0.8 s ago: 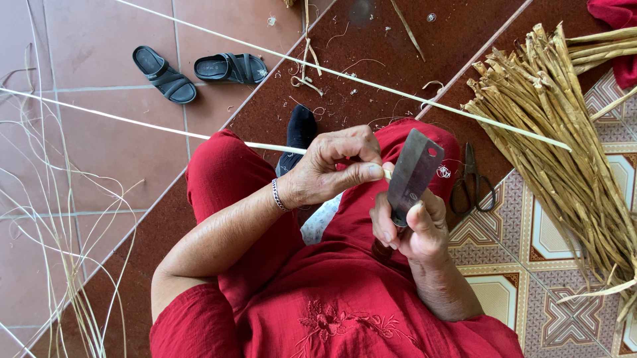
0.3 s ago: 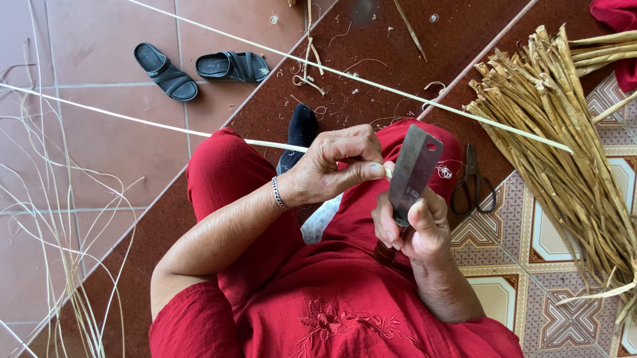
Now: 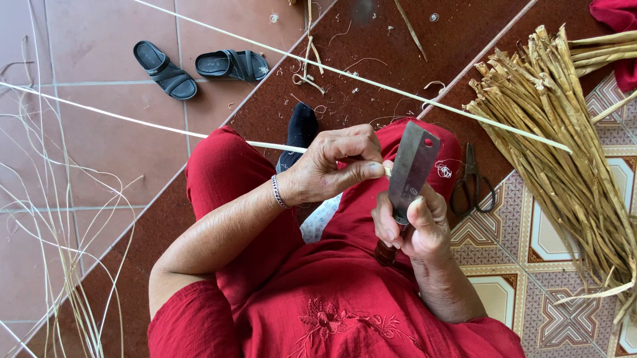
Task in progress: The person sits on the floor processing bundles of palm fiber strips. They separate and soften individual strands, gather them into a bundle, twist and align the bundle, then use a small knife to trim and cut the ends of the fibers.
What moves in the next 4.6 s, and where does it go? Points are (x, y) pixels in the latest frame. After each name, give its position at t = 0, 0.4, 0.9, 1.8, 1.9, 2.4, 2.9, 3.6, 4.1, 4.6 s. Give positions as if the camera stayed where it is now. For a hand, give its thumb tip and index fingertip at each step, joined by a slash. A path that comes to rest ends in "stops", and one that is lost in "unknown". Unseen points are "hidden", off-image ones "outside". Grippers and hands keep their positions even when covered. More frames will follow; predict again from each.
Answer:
long pale fiber strip: (194, 134) (195, 137) (193, 139) (188, 148) (188, 149) (188, 148) (186, 149) (180, 149) stops
left hand: (381, 174)/(373, 170) (381, 174)/(372, 171) (378, 175)/(370, 172) (381, 167)/(373, 164) (383, 167)/(375, 164) (384, 168)/(376, 164) (382, 171)/(376, 167) (372, 177)/(368, 173) (374, 185)/(368, 181) (367, 172)/(359, 175)
right hand: (424, 203)/(390, 167) (423, 202)/(390, 169) (422, 199)/(386, 168) (417, 193)/(386, 158) (418, 196)/(385, 156) (429, 191)/(387, 161) (424, 187)/(389, 161) (427, 188)/(375, 166) (419, 190)/(377, 174) (423, 181)/(368, 164)

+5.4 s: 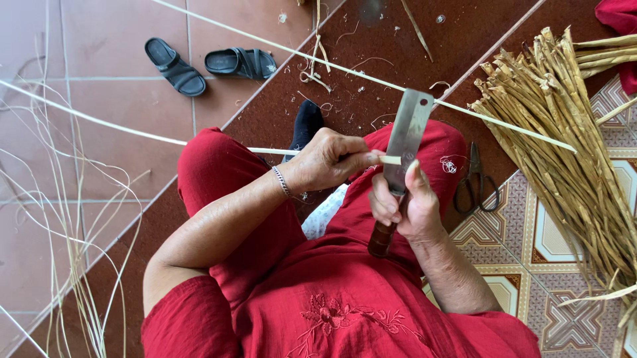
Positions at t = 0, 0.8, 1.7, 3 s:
cleaver knife with wooden handle: (402, 159) (393, 152) (475, 151) hidden
long pale fiber strip: (185, 143) (203, 126) (262, 100) (277, 98)
left hand: (378, 159)/(367, 162) (390, 164)/(376, 171) (357, 130)/(355, 142) (358, 141)/(357, 157)
right hand: (422, 161)/(373, 155) (410, 162)/(391, 175) (501, 146)/(459, 145) (438, 171)/(458, 156)

